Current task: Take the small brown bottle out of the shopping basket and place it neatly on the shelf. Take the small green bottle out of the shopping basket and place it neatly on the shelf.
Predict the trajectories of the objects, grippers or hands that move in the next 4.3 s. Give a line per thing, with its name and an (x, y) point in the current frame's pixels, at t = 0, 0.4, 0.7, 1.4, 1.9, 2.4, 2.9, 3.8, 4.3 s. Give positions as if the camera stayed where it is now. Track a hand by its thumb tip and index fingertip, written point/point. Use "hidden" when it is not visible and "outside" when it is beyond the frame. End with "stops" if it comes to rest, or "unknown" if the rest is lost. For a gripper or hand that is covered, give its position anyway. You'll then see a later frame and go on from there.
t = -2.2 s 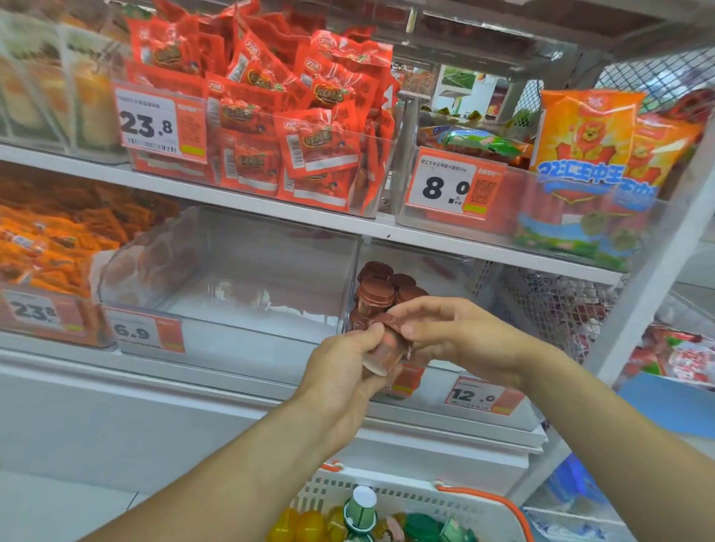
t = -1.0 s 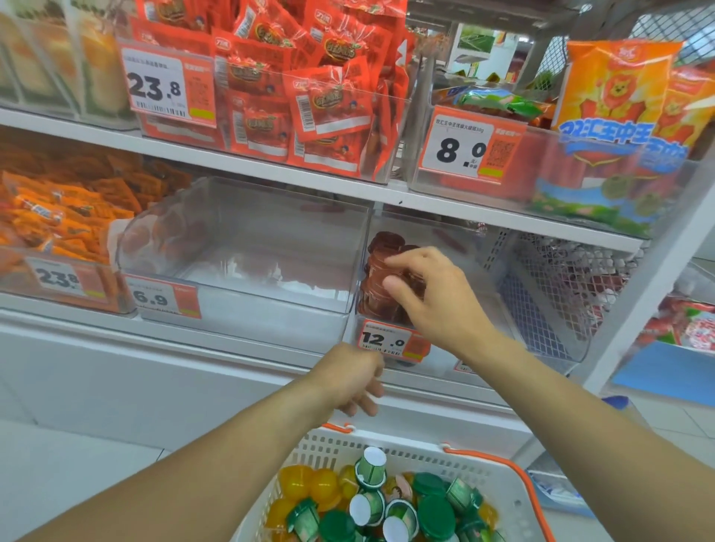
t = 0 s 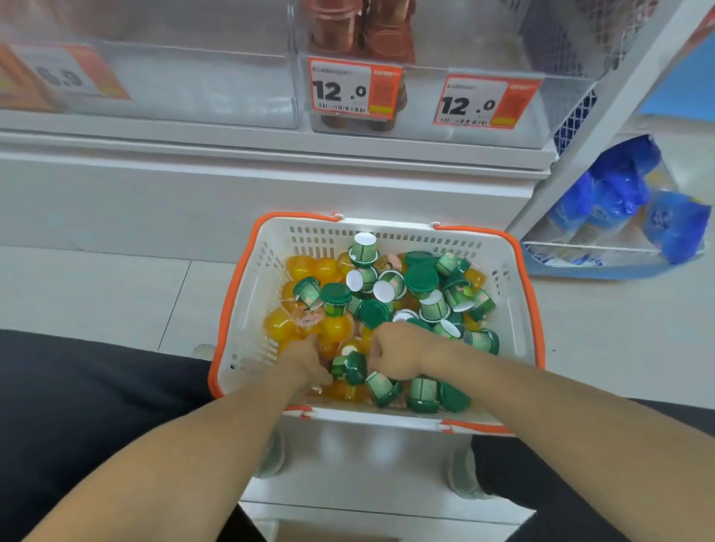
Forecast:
small brown bottle: hidden (353, 246) (381, 77) (404, 6) (388, 13) stops
small green bottle: hidden hidden hidden hidden hidden (404, 232) (418, 256) (440, 205) (483, 27)
small green bottle: (389, 287) (389, 287) (389, 287) (389, 287) (389, 287) (389, 287) (389, 287) (391, 284) (409, 189)
left hand: (329, 383)/(322, 359) (343, 235)/(372, 254) (378, 50)/(426, 69) (352, 112)/(352, 63) (347, 110)/(344, 71) (342, 107)/(341, 76) (370, 286)/(363, 259) (392, 282)/(399, 265) (392, 192)/(404, 170)
right hand: (374, 359)/(390, 369) (356, 210)/(363, 232) (400, 31)/(392, 63) outside outside outside (413, 251)/(408, 238) (462, 197)/(452, 208) (529, 19)/(498, 51)

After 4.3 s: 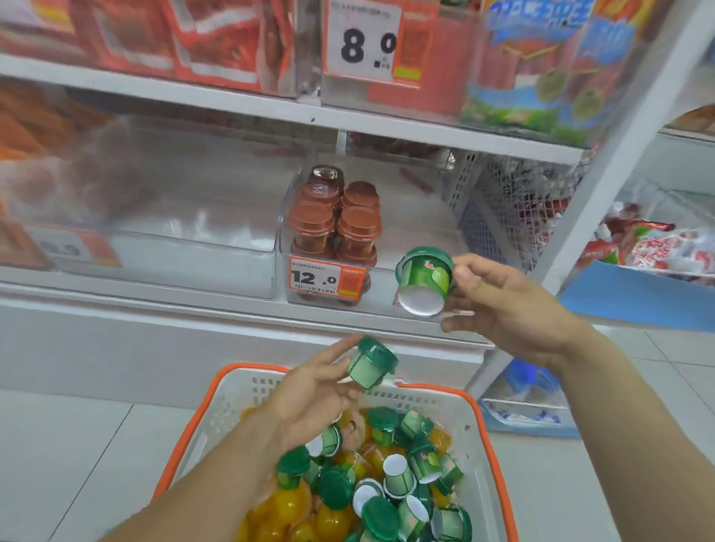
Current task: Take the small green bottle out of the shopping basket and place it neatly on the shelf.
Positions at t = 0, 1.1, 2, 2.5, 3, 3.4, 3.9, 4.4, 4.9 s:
small green bottle: (423, 280) (395, 286) (386, 289) stops
small green bottle: (372, 362) (340, 336) (348, 314) (402, 243) (395, 262) stops
small green bottle: hidden hidden hidden hidden hidden hidden (399, 478) (370, 511) (376, 390)
small green bottle: (321, 440) (321, 440) (321, 440) (321, 440) (321, 440) (321, 440) (321, 440) (313, 471) (326, 419)
left hand: (356, 366)/(367, 343) (328, 324)/(347, 331) (337, 301)/(367, 311) (351, 268)/(372, 297) (354, 350)/(343, 353) (346, 362)/(331, 366) (303, 454)/(305, 432) (321, 464)/(309, 467) (329, 393)/(353, 410)
right hand: (456, 272)/(438, 281) (401, 278)/(408, 275) (389, 242)/(414, 260) (398, 233)/(405, 229) (376, 248)/(388, 245) (394, 244)/(396, 236) (393, 453)/(400, 454) outside/(365, 489) (372, 391)/(361, 366)

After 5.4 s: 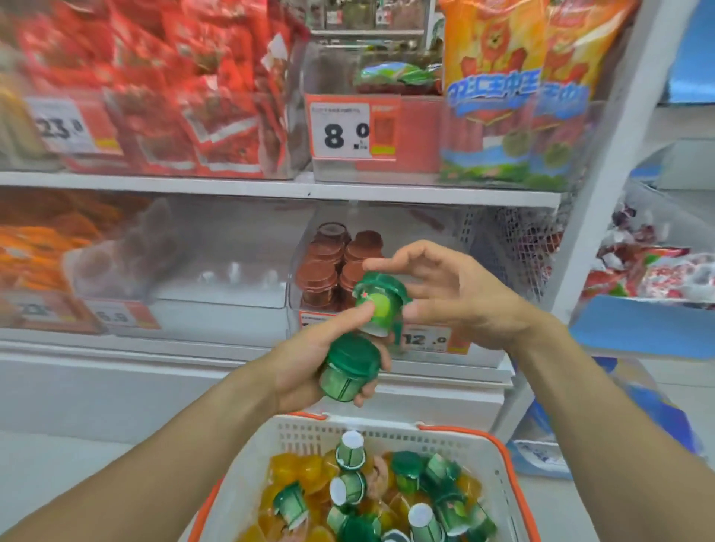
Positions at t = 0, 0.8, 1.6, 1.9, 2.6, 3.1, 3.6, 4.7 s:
small green bottle: (380, 303) (430, 261) (396, 280) stops
small green bottle: (349, 368) (336, 377) (324, 391) (334, 378) (356, 352) (419, 256) (401, 260) (396, 263)
left hand: (381, 307)/(396, 345) (355, 337)/(365, 354) (348, 352)/(357, 370) (343, 333)/(364, 360) (386, 376)/(370, 311) (362, 356)/(361, 303) (366, 370)/(374, 324) (361, 403)/(370, 405)
right hand: (402, 314)/(394, 275) (435, 241)/(442, 254) (401, 281)/(404, 275) (403, 260)/(407, 252) (362, 347)/(375, 343) (421, 254)/(436, 259) (402, 261)/(409, 258) (436, 310)/(429, 305)

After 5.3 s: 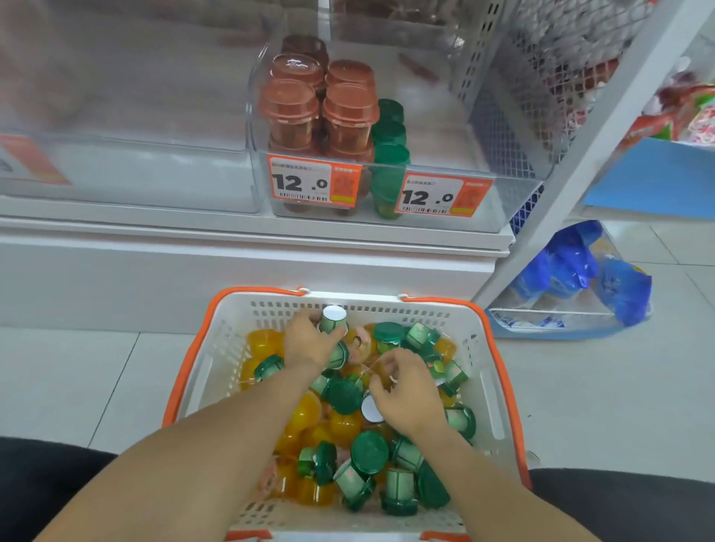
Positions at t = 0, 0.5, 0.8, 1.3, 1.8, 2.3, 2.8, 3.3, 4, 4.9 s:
small green bottle: (344, 394) (343, 395) (352, 357) (419, 228) (467, 91) (459, 105) (431, 173) (436, 172) hidden hidden
small green bottle: (332, 321) (337, 324) (321, 317) (338, 298) (405, 177) (345, 222) (351, 230) (358, 202) (372, 195) (428, 161)
left hand: (346, 324)/(326, 319) (354, 331)/(341, 319) (336, 319)/(323, 320) (363, 240)/(384, 294) (439, 94)/(459, 143) (378, 171)/(366, 203) (371, 209)/(371, 218) (353, 167)/(381, 209) (362, 152)/(385, 229) (353, 221)/(362, 243)
right hand: (371, 376)/(378, 364) (341, 398)/(345, 375) (356, 357)/(362, 348) (428, 221)/(387, 215) (467, 47)/(430, 103) (479, 88)/(469, 113) (452, 175)/(456, 180) (446, 178)/(465, 189) (376, 173)/(390, 185) (440, 151)/(447, 161)

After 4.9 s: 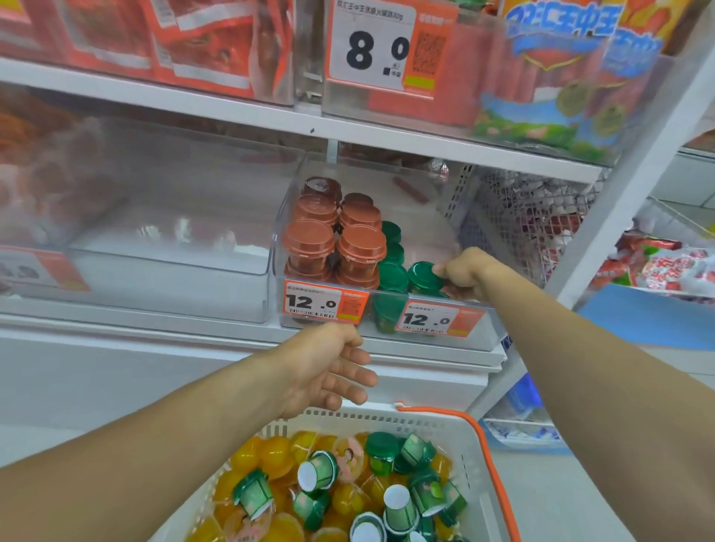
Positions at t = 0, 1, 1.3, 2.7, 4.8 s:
small green bottle: (399, 507) (399, 507) (395, 507) (497, 341) (420, 257)
small green bottle: (317, 472) (322, 471) (324, 468) (453, 434) (351, 352)
left hand: (358, 341)/(365, 362) (320, 461)/(304, 430) (320, 481)/(317, 450) (486, 338)/(506, 425) (341, 323)/(364, 334)
right hand: (434, 271)/(439, 278) (415, 361)/(405, 365) (386, 499)/(384, 475) (499, 329)/(461, 337) (427, 252)/(432, 256)

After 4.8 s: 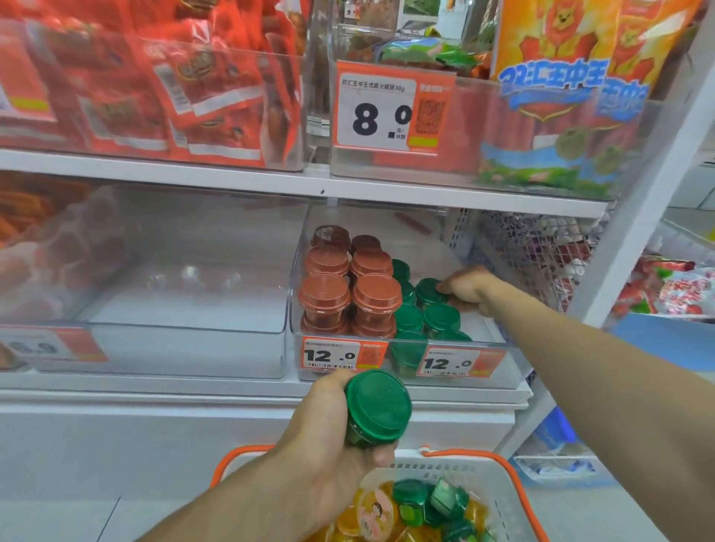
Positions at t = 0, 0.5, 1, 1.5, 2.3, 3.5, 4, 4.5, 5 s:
small green bottle: (377, 409) (368, 388) (417, 394) (424, 352) (431, 275) stops
small green bottle: outside outside outside outside hidden outside outside (390, 472) (464, 364)
small green bottle: outside outside outside outside hidden hidden outside outside (477, 460)
left hand: (364, 380)/(390, 391) (347, 380)/(386, 380) (409, 359)/(440, 377) (375, 356)/(414, 402) (363, 375)/(388, 406) outside/(292, 493) (302, 531)/(315, 541) (355, 530)/outside (484, 346)/(512, 428)
right hand: (438, 288)/(442, 290) (445, 278)/(443, 287) (435, 374)/(407, 351) (446, 344)/(432, 353) (438, 269)/(437, 276) outside outside (399, 451)/(398, 487) (476, 354)/(452, 384)

